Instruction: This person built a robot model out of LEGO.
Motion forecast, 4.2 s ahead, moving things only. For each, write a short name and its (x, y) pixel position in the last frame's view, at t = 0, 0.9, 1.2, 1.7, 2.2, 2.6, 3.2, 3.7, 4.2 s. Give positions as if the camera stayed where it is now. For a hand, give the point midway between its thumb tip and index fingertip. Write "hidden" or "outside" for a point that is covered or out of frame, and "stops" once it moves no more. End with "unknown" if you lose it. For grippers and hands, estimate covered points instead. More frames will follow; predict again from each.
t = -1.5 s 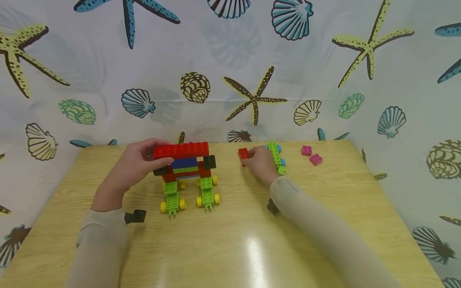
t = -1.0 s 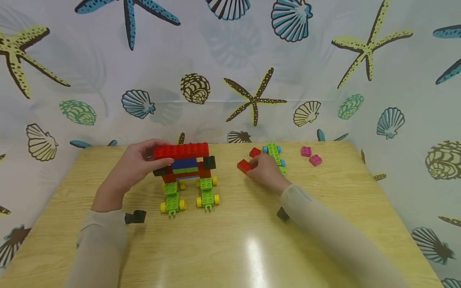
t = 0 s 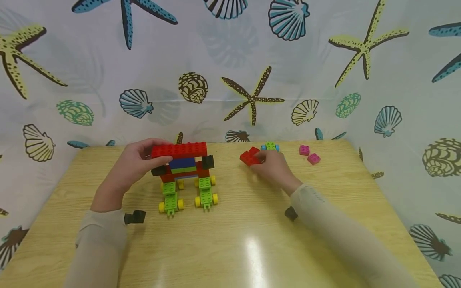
LEGO robot model with green wheeled feet: (184, 171) (184, 171) (186, 172) (198, 174) (205, 175) stops
red rectangular LEGO brick: (249, 159) (239, 144) (232, 139) (217, 138) (206, 146) (205, 148) stops
left hand: (166, 149) (165, 148) (166, 149) (177, 151) (185, 154) (187, 155) (186, 154) stops
right hand: (238, 160) (231, 144) (224, 140) (213, 138) (202, 144) (201, 146) (198, 147) (195, 147) (193, 149)

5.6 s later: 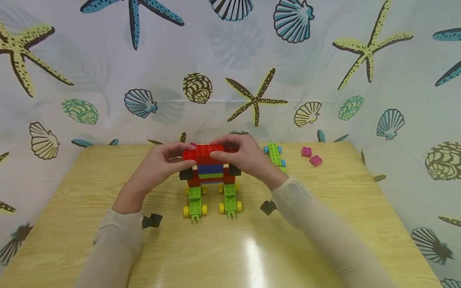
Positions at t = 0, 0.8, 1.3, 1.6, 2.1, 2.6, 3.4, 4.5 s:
LEGO robot model with green wheeled feet: (211, 178) (220, 178) (238, 179) (238, 179) (245, 178) stops
red rectangular LEGO brick: (209, 150) (218, 151) (236, 151) (236, 151) (244, 152) stops
pink square LEGO brick: hidden (160, 154) (160, 154) (160, 154) (160, 154) (160, 154) (166, 154) (187, 146)
left hand: (188, 154) (196, 155) (214, 156) (212, 156) (183, 152) (152, 146) (159, 154) (178, 145)
right hand: (201, 150) (202, 151) (211, 154) (212, 155) (217, 155) stops

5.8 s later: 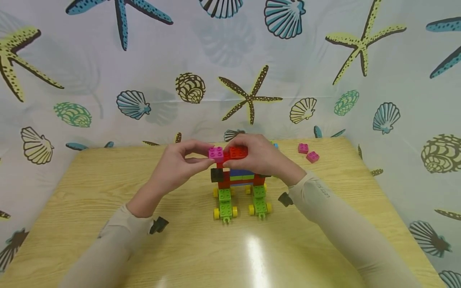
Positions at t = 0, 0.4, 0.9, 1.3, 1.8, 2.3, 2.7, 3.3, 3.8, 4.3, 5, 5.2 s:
left hand: (204, 154) (204, 155) (203, 156) (204, 155) (186, 146) (177, 143) (173, 143) (181, 146) (185, 148) (185, 150) (182, 146) (183, 143)

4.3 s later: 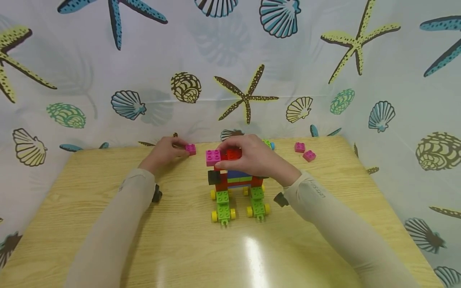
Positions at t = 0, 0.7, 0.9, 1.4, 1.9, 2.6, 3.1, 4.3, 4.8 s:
pink square LEGO brick: (191, 149) (187, 146) (189, 144) (195, 145) (205, 150) stops
left hand: (182, 150) (179, 146) (179, 144) (184, 145) (194, 151) stops

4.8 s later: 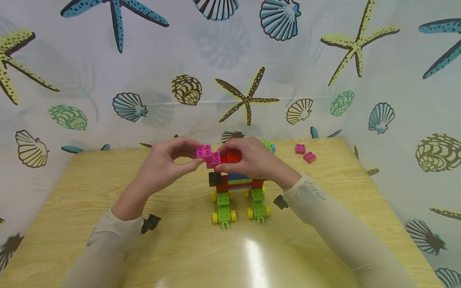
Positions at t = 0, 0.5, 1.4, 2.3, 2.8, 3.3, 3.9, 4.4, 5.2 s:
pink square LEGO brick: (214, 160) (214, 160) (214, 160) (214, 160) (213, 160) (208, 159) (205, 153) stops
left hand: (195, 154) (194, 156) (197, 154) (202, 157) (199, 157) (195, 155) (218, 145) (238, 150) (241, 156)
right hand: (207, 161) (208, 162) (207, 161) (207, 161) (216, 157) (228, 155) (238, 158) (241, 160) (243, 159)

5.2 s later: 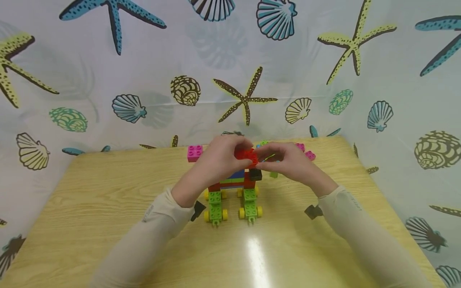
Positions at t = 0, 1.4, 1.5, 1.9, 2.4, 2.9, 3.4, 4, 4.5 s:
pink square LEGO brick: (310, 155) (310, 155) (307, 157) (307, 155) (308, 155) (306, 151) (286, 149) (266, 154) (258, 154)
right hand: (242, 159) (290, 152) (290, 152) (289, 154) (289, 155) (286, 151) (268, 150) (252, 154) (244, 154)

